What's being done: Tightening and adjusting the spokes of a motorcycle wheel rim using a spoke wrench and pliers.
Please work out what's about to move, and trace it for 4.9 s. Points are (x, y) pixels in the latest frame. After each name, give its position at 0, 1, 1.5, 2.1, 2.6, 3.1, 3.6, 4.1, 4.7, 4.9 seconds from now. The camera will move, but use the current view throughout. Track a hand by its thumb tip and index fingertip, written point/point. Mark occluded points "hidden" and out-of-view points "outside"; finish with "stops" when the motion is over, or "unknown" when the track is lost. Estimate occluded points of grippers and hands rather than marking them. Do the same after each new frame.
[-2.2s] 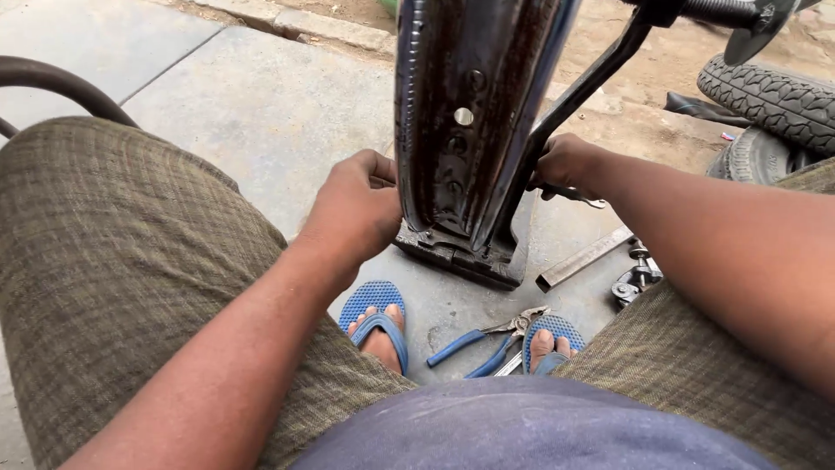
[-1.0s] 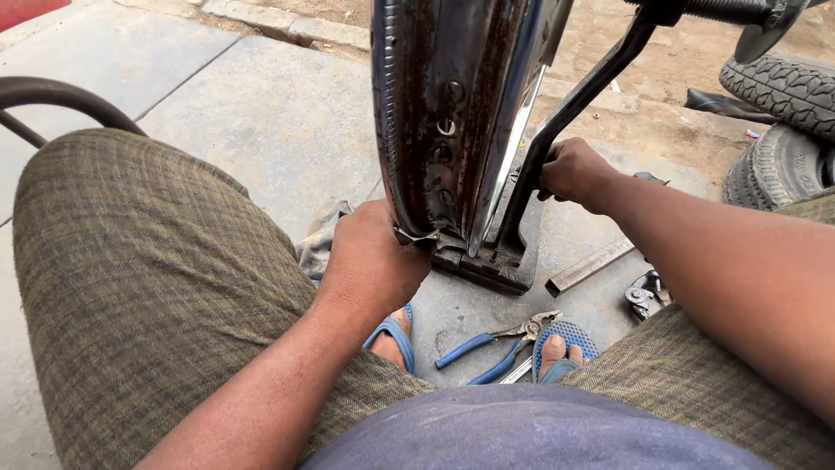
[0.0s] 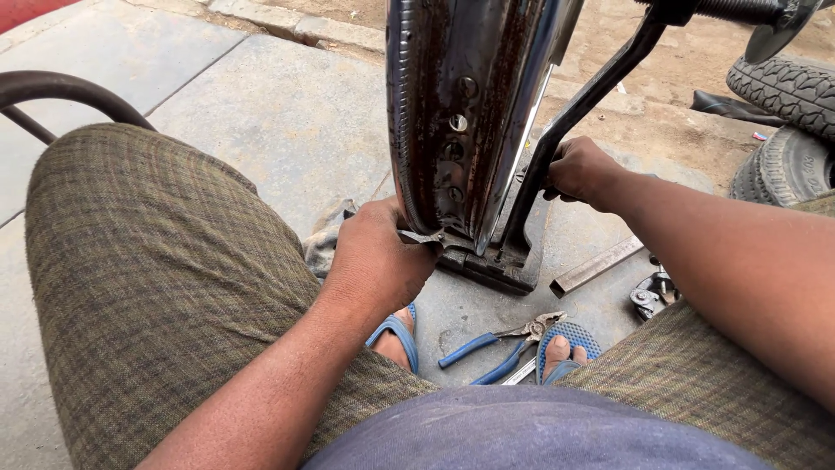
left hand: (437, 241)/(434, 224) (424, 252)/(432, 217) (407, 182)/(399, 137) (365, 176)/(379, 147) (407, 270)/(418, 241) (417, 272)/(424, 245) stops

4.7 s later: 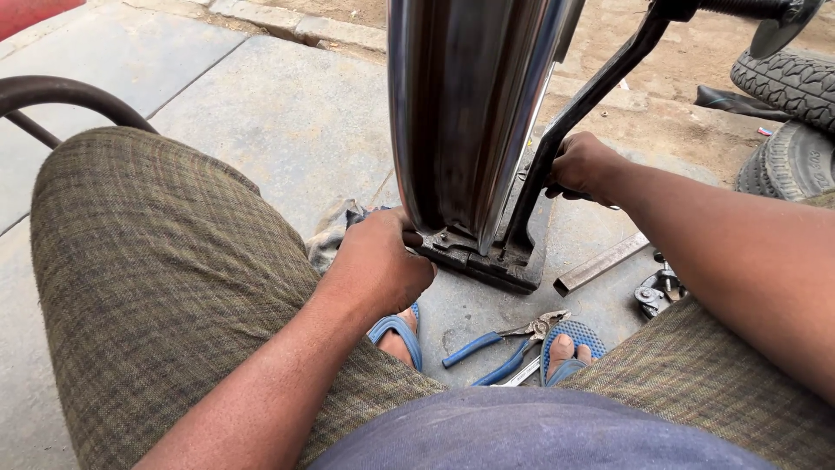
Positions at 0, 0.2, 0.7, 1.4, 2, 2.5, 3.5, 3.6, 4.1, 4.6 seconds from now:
left hand: (420, 267)/(431, 234) (423, 268)/(429, 238) (424, 270)/(429, 239) (422, 265)/(426, 238) (424, 267)/(426, 239) (423, 268)/(427, 239) (378, 40)/(387, 46) (355, 45)/(376, 45) (433, 269)/(430, 236) (433, 271)/(429, 238)

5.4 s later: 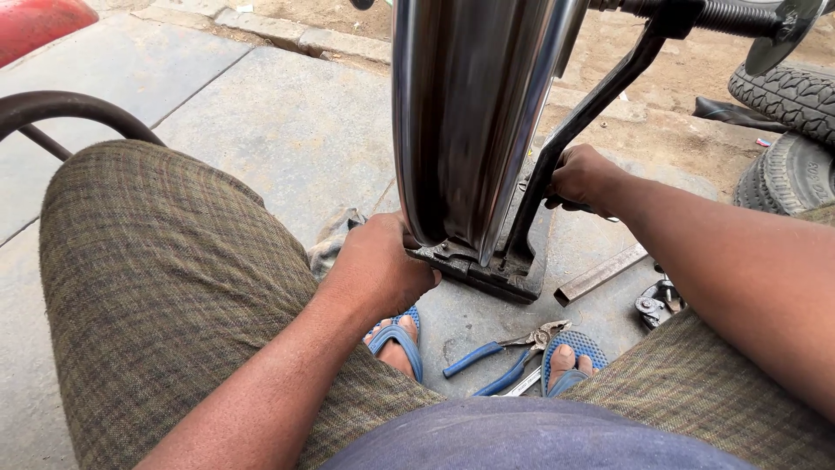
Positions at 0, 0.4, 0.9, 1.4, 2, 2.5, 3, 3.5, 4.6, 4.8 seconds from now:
left hand: (433, 274)/(428, 244) (432, 274)/(429, 250) (430, 273)/(427, 252) (429, 276)/(426, 261) stops

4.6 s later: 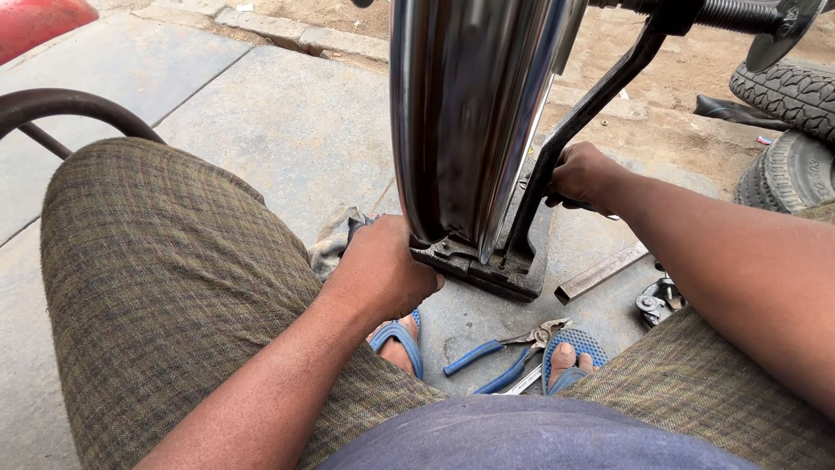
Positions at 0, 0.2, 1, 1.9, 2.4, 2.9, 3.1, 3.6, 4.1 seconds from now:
left hand: (433, 276)/(431, 259) (433, 275)/(432, 258) (434, 275)/(433, 255) (435, 279)/(432, 258) (382, 200)/(363, 167) (408, 201)/(372, 145) (414, 241)/(414, 211) (424, 237)/(411, 221) (353, 128)/(370, 101)

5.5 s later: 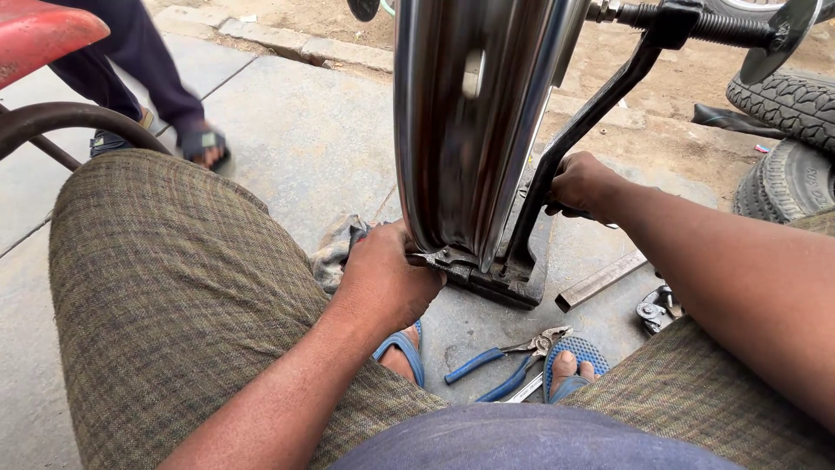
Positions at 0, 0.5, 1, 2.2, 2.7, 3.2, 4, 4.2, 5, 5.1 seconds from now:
left hand: (438, 272)/(440, 245) (438, 274)/(439, 244) (438, 277)/(439, 244) (438, 277)/(441, 246) (435, 279)/(439, 245) (436, 280)/(440, 245) (430, 283)/(440, 244) (432, 284)/(440, 246) (320, 46)/(332, 56) (307, 53)/(325, 45)

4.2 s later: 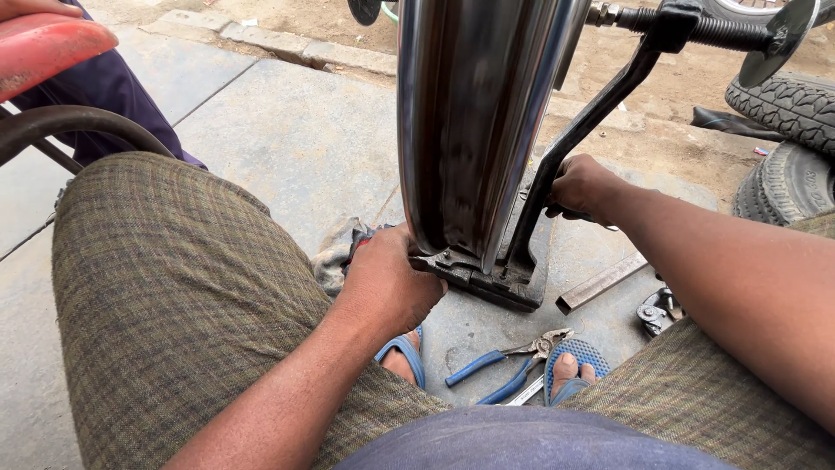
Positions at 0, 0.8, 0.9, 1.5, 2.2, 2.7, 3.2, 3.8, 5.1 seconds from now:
chrome spoked motorcycle wheel rim: (480, 125) (483, 127) (481, 127) (476, 128) (480, 128) (478, 127) (478, 128) (475, 130) (490, 101)
left hand: (433, 286)/(441, 247) (324, 47)/(336, 57) (311, 54)/(328, 47) (429, 262)/(436, 240) (428, 275)/(440, 240) (430, 274)/(436, 255) (430, 276)/(438, 258) (428, 267)/(439, 258) (442, 251)/(436, 245)
right hand: (536, 190)/(537, 198) (537, 192)/(536, 198) (537, 191)/(536, 198) (536, 192)/(536, 197) (534, 191)/(537, 199) (535, 193)/(538, 201) (536, 192)/(536, 199) (535, 192)/(535, 198) (548, 204)/(540, 205)

